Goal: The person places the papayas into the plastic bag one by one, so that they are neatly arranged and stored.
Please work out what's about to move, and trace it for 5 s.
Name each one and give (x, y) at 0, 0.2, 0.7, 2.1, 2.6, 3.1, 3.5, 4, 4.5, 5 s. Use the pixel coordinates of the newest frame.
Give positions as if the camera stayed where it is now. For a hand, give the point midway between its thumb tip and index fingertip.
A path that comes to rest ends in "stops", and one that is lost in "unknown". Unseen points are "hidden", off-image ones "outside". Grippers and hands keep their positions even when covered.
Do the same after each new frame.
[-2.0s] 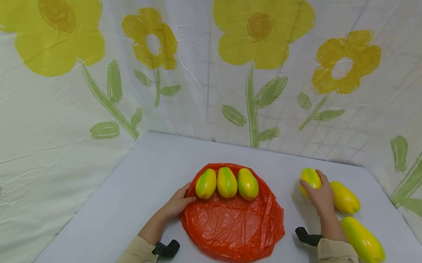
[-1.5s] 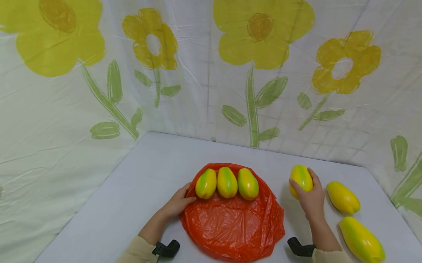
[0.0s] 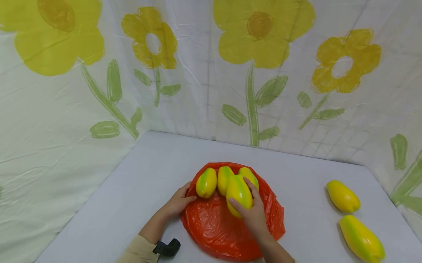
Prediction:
yellow-green papaya: (239, 195) (228, 200) (211, 209) (201, 217) stops
right hand: (234, 187) (225, 190) (208, 198) (201, 207) (203, 207) (214, 200) (228, 199) (256, 197) (286, 202) (318, 207)

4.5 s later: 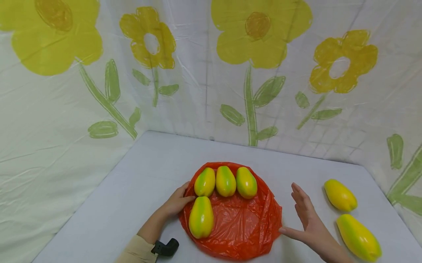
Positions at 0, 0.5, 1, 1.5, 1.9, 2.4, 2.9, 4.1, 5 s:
yellow-green papaya: (359, 237) (359, 237) (359, 237) (359, 237) (359, 237) (358, 236) (357, 235) (355, 234) (340, 217)
right hand: (284, 202) (315, 206) (348, 212) (369, 222) (369, 229) unknown

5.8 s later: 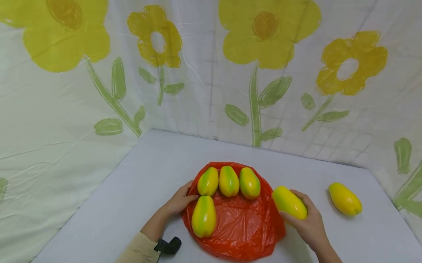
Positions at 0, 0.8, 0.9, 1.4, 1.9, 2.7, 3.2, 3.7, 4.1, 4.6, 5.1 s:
yellow-green papaya: (289, 204) (247, 208) (245, 209) (239, 214) (233, 217) (229, 218) stops
right hand: (283, 199) (240, 204) (238, 205) (234, 211) (231, 214) (227, 214) (227, 214) (237, 206) (258, 197) (296, 187) (319, 181)

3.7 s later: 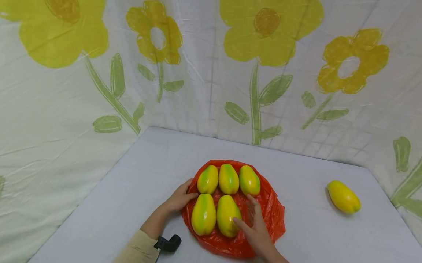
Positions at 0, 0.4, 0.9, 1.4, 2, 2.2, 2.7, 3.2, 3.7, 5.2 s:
yellow-green papaya: (344, 197) (344, 197) (344, 197) (344, 197) (344, 197) (344, 197) (344, 193) (342, 191) (342, 191) (321, 187)
right hand: (237, 204) (258, 195) (296, 186) (319, 180) (341, 182) (342, 183) (343, 188) (341, 189) (342, 190) (318, 187)

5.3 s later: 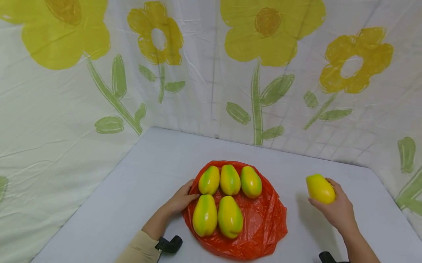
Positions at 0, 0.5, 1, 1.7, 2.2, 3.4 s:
yellow-green papaya: (320, 189) (307, 195) (292, 199) (264, 211) (259, 218) (255, 220)
right hand: (317, 189) (302, 193) (286, 196) (260, 209) (258, 213) (253, 220)

